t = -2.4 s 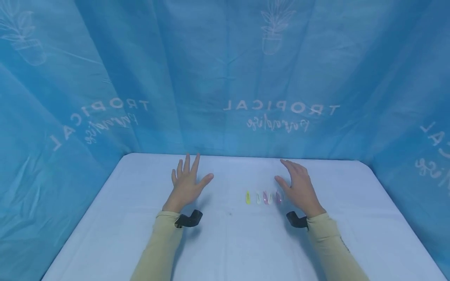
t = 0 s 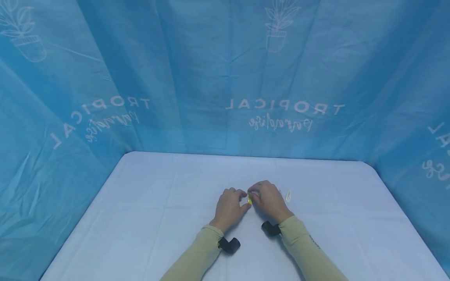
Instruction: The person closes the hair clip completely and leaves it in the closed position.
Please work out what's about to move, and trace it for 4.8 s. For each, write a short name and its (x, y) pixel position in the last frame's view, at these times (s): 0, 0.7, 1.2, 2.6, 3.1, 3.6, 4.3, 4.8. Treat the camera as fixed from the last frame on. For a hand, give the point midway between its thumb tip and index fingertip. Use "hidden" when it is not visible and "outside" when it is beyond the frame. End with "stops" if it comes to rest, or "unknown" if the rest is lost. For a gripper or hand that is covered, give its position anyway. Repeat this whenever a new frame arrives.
yellow hair clip: (250, 200) (249, 200) (246, 199) (244, 195) (243, 193) (244, 191) stops
left hand: (249, 200) (249, 203) (245, 203) (241, 195) (240, 191) stops

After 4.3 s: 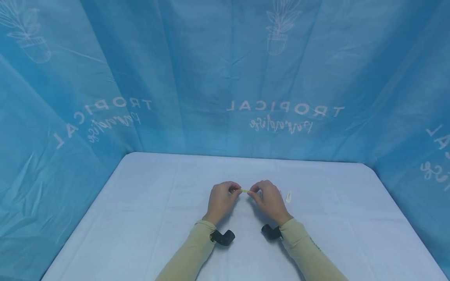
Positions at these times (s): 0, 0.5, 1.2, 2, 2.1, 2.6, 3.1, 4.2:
yellow hair clip: (245, 191) (246, 191) (246, 191) (247, 190) (247, 189) (247, 188) (243, 187) (234, 189)
right hand: (250, 193) (251, 192) (252, 193) (252, 191) (252, 190) (252, 186) (249, 182) (238, 181)

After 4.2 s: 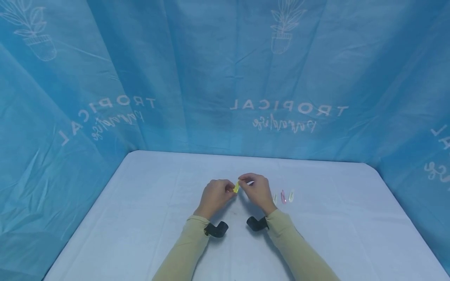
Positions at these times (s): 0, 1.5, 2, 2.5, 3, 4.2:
yellow hair clip: (237, 187) (227, 193) stops
left hand: (236, 191) (227, 197) (227, 197) (230, 193) (236, 193) (256, 198)
right hand: (240, 180) (229, 188) (230, 187) (239, 181) (251, 179) (263, 186)

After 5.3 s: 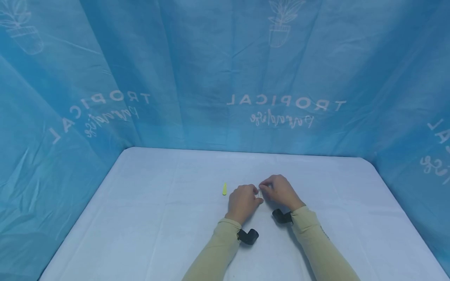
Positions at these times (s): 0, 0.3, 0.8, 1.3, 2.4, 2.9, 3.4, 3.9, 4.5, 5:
pale green hair clip: (260, 194) (260, 194) (260, 194) (260, 193) (260, 193) (256, 190) (252, 189) (252, 187) stops
left hand: (261, 196) (261, 197) (261, 196) (259, 196) (259, 201) (254, 195) (250, 190) (248, 185) stops

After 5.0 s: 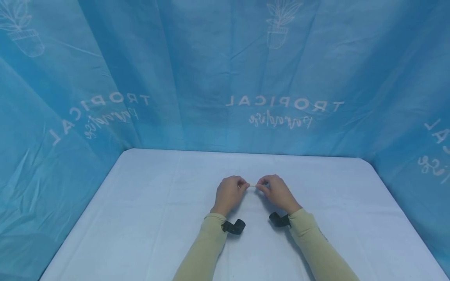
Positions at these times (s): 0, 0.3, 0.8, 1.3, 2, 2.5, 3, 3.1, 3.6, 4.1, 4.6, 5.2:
right hand: (258, 187) (259, 186) (258, 186) (258, 186) (259, 186) (258, 186) (258, 184) (257, 184) (257, 182) (258, 181) (255, 180) (248, 178)

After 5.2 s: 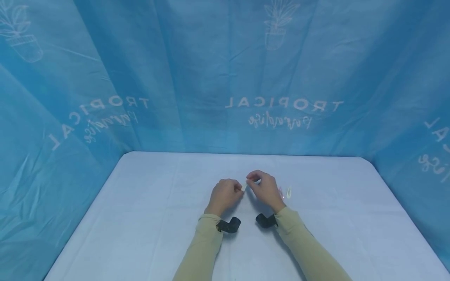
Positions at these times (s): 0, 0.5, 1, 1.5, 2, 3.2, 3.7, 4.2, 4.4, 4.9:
pale green hair clip: (244, 187) (240, 186) (235, 186) (232, 188) (230, 189) (231, 189) (232, 188) (232, 188) (232, 188) hidden
left hand: (243, 191) (240, 193) (235, 193) (232, 192) (231, 193) (231, 193) (232, 191) (236, 189) (238, 188) (243, 189)
right hand: (249, 180) (242, 179) (237, 178) (233, 181) (232, 183) (232, 183) (238, 179) (251, 177) (255, 177) (264, 178)

